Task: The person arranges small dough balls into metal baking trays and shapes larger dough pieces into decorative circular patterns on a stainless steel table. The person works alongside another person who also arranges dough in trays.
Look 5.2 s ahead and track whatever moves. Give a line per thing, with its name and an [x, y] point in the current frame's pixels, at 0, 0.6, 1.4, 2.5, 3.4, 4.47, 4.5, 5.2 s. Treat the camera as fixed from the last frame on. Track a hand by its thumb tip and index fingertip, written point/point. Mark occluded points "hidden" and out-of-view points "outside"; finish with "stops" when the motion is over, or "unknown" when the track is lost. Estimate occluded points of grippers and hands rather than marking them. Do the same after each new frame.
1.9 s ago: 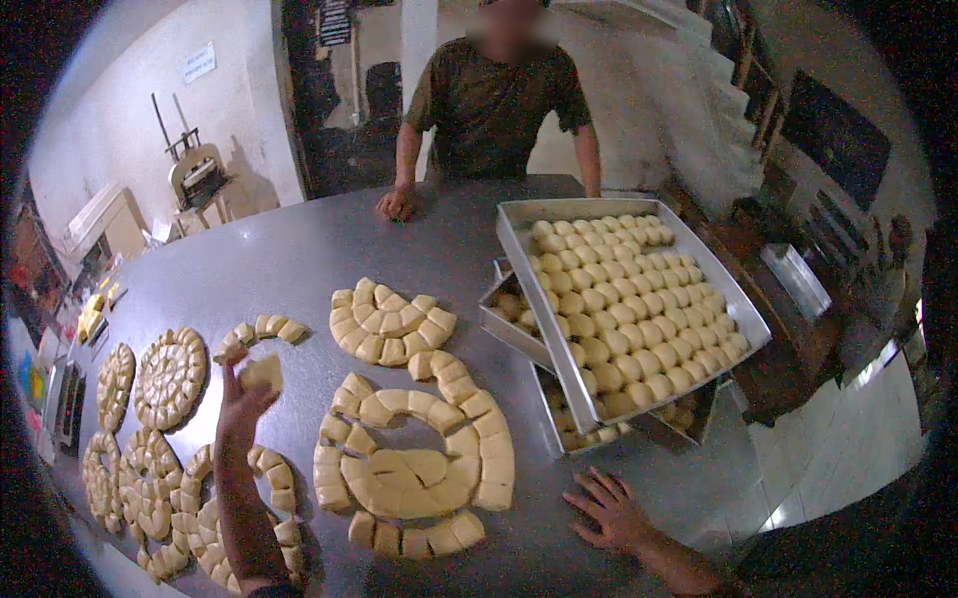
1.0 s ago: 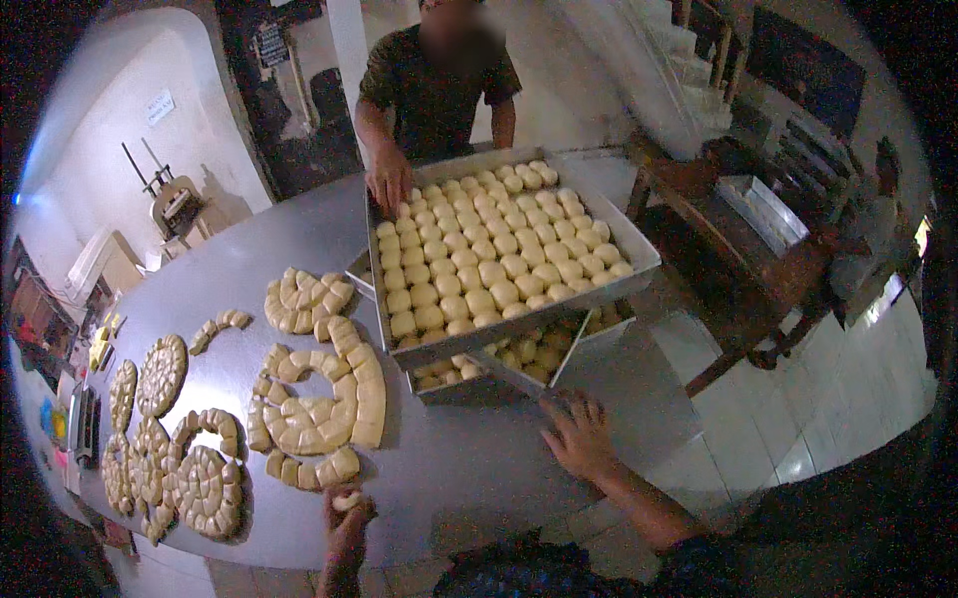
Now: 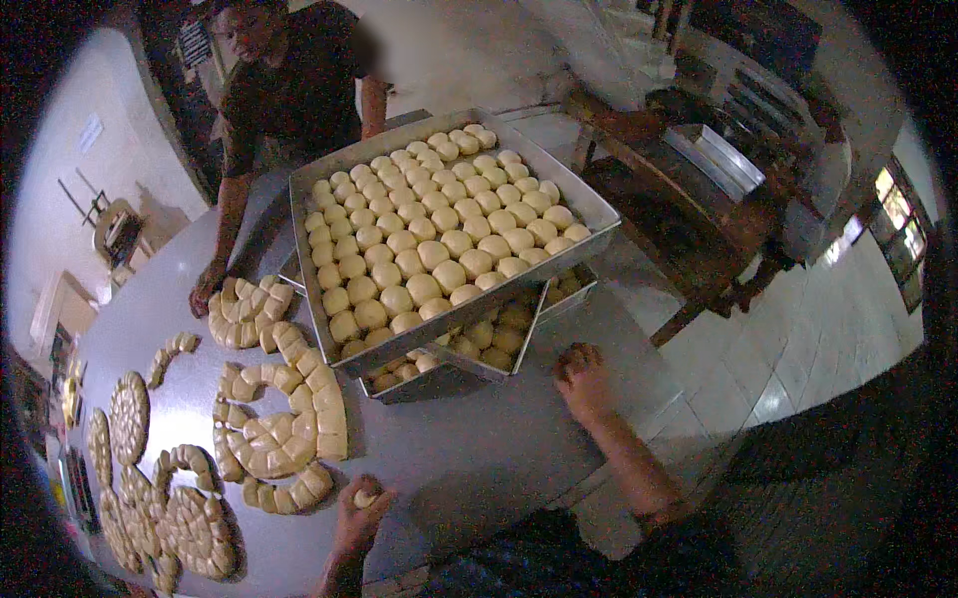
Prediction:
short dough strip: [183, 342] [183, 342] [183, 342] [183, 342] [183, 342] [175, 348] [177, 348] [301, 496]
left hand: [391, 501]/[374, 494] [380, 502]/[371, 493] [365, 525]/[377, 512] [446, 458]/[439, 443] [442, 468]/[433, 449] [193, 350]/[186, 345] [191, 351]/[185, 348] [323, 498]/[306, 484]
right hand: [559, 385]/[565, 370] [552, 54]/[554, 54] [530, 405]/[541, 377] [574, 374]/[575, 350] [434, 167]/[424, 176] [453, 487]/[433, 460] [451, 488]/[430, 460] [488, 456]/[480, 446]

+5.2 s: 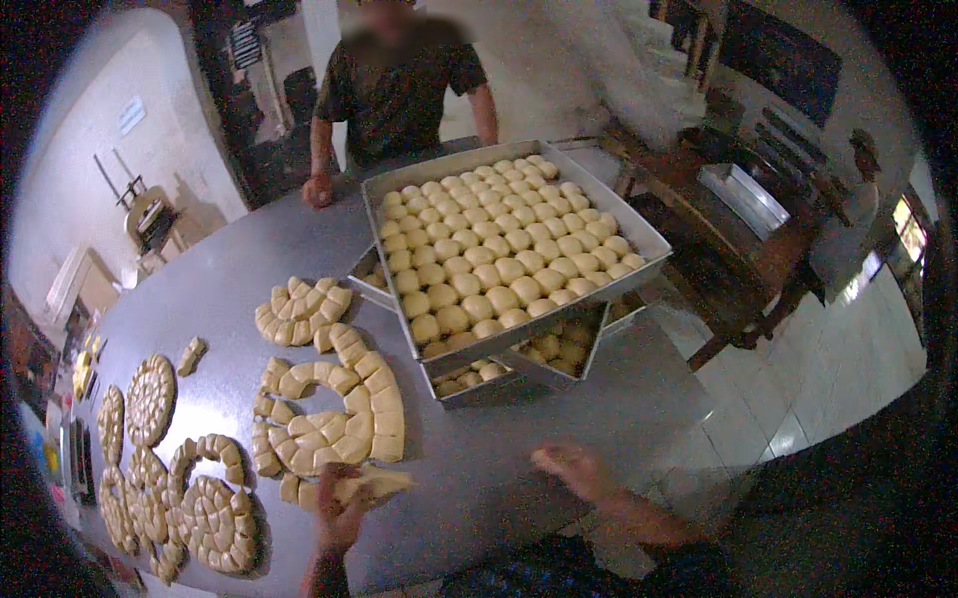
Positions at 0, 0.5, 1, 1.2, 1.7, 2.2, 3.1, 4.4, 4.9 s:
empty metal baking tray: hidden hidden hidden hidden hidden hidden hidden [799, 486] [637, 77]
short dough strip: [371, 484] [471, 481] [487, 480] [521, 464] [528, 454] [523, 453] hidden [658, 492] [542, 534]
small dough ball: hidden [605, 450] [625, 411] [632, 397] [686, 207] hidden hidden hidden hidden
left hand: [382, 491]/[365, 476] [456, 489]/[449, 466] [459, 484]/[450, 480] [493, 473]/[480, 463] [506, 476]/[489, 463] [498, 469]/[485, 461] [687, 436]/[687, 411] [654, 495]/[641, 486] [537, 530]/[519, 519]
right hand: [543, 460]/[534, 452] [576, 448]/[585, 432] [598, 426]/[603, 415] [616, 410]/[618, 399] [702, 208]/[697, 180] [630, 297]/[621, 276] unknown

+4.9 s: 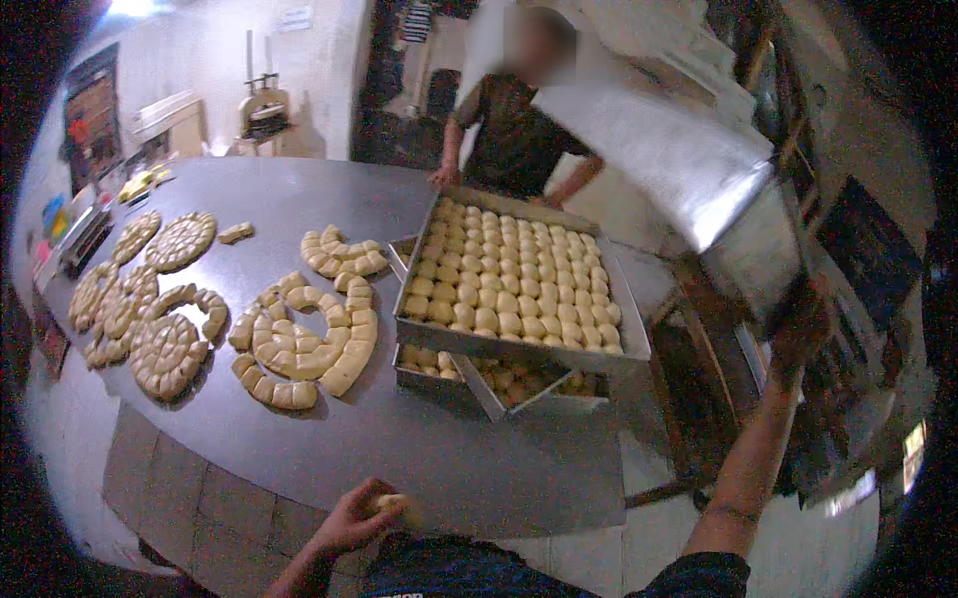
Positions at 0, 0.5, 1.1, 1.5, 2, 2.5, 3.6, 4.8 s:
empty metal baking tray: [681, 187] [544, 242] [538, 272] [524, 269] stops
short dough strip: [394, 505] [410, 519] [417, 499] [455, 477] [304, 438] [323, 436] [336, 467] hidden
small dough ball: hidden hidden hidden hidden [483, 480] hidden [605, 435] [541, 354]
left hand: [398, 512]/[391, 497] [427, 525]/[409, 506] [427, 511]/[416, 492] [454, 494]/[458, 468] [310, 441]/[310, 430] [313, 447]/[308, 432] [365, 468]/[351, 467] [357, 457]/[369, 460]
right hand: [794, 291]/[808, 284] [640, 265]/[653, 258] [610, 330]/[625, 309] [460, 486]/[455, 457] [476, 465]/[493, 449] [476, 465]/[496, 453] [609, 439]/[608, 419] [473, 477]/[490, 464]

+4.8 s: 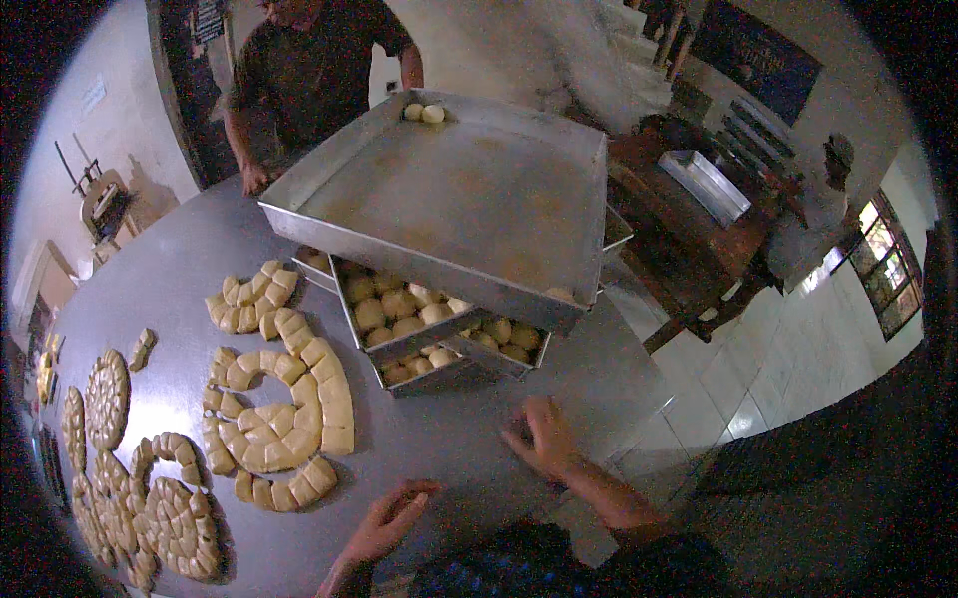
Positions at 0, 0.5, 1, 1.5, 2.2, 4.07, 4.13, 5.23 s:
short dough strip: hidden [600, 378] [653, 268] hidden hidden [566, 274] stops
small dough ball: hidden hidden hidden hidden hidden [564, 422] [571, 401] [644, 282]
short dough strip: [142, 350] [142, 350] [142, 350] [142, 350] [142, 350] [376, 505] [374, 502] [417, 478]
left hand: [420, 501]/[429, 491] [407, 438]/[397, 408] [580, 351]/[557, 246] [594, 307]/[582, 211] [143, 407]/[145, 410] [384, 506]/[368, 485] [376, 509]/[355, 486] [426, 488]/[411, 472]
right hand: [524, 435]/[531, 413] [580, 373]/[591, 360] [660, 270]/[648, 240] [587, 242]/[552, 217] [412, 488]/[393, 457] [533, 416]/[542, 398] [561, 400]/[574, 386] [649, 284]/[639, 261]

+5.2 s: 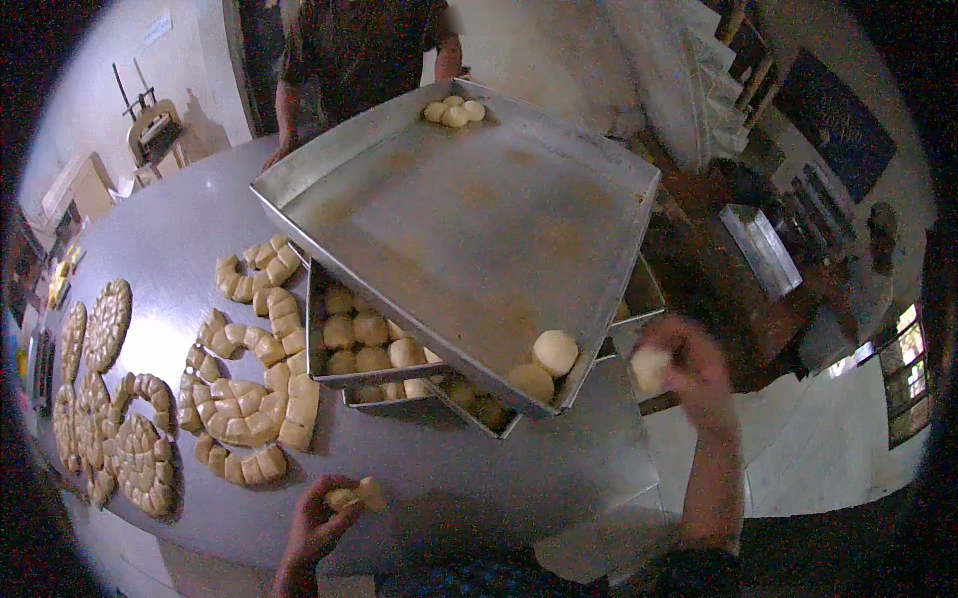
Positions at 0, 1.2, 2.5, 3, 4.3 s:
small dough ball: [651, 368] [567, 314] stops
small dough ball: hidden hidden [649, 366] [584, 285] [584, 285]
short dough strip: [356, 496] [301, 500] [354, 499] [347, 503] [563, 455]
left hand: [361, 508]/[354, 488] [315, 506]/[304, 502] [366, 508]/[349, 493] [353, 505]/[346, 492] [359, 480]/[351, 458]
right hand: [653, 377]/[652, 344] [486, 437]/[504, 420] [657, 372]/[657, 345] [584, 260]/[575, 220] [547, 448]/[560, 426]

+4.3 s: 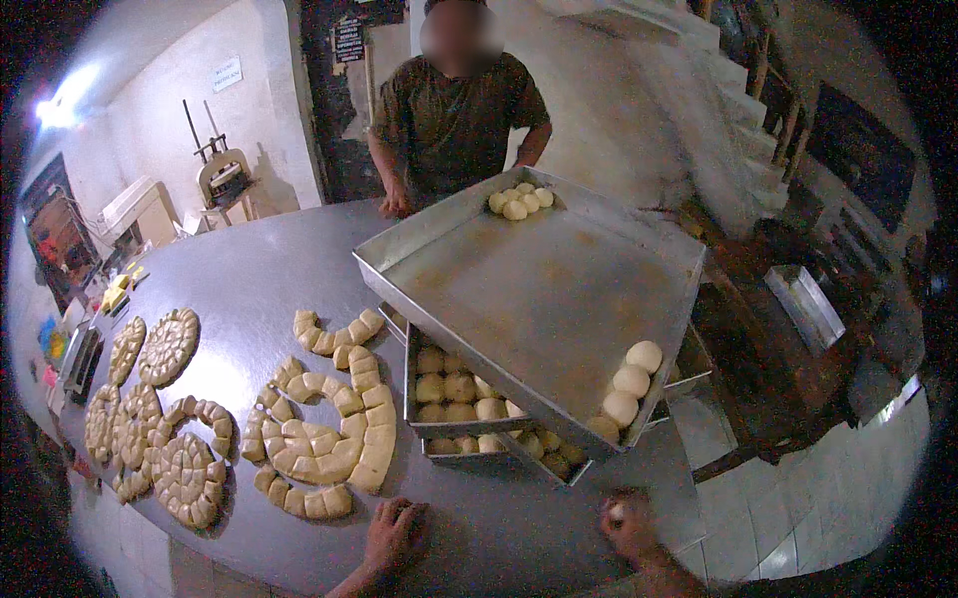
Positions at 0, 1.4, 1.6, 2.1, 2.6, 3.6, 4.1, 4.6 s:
short dough strip: [617, 513] [653, 331] stops
short dough strip: hidden hidden [122, 491] [122, 491] [134, 487] [315, 528] [462, 531] [451, 526]
small dough ball: hidden hidden hidden hidden hidden [391, 546] [601, 525] hidden
left hand: [423, 525]/[419, 504] [429, 513]/[425, 491] [425, 521]/[418, 502] [144, 511]/[146, 516] [131, 481]/[123, 484] [321, 535]/[303, 519] [450, 543]/[445, 520] [331, 523]/[328, 509]
right hand: [604, 505]/[616, 485] [653, 299]/[641, 280] [673, 399]/[634, 371] [348, 561]/[331, 548] [344, 547]/[335, 535] [401, 546]/[394, 526] [581, 532]/[590, 509] [587, 491]/[602, 483]

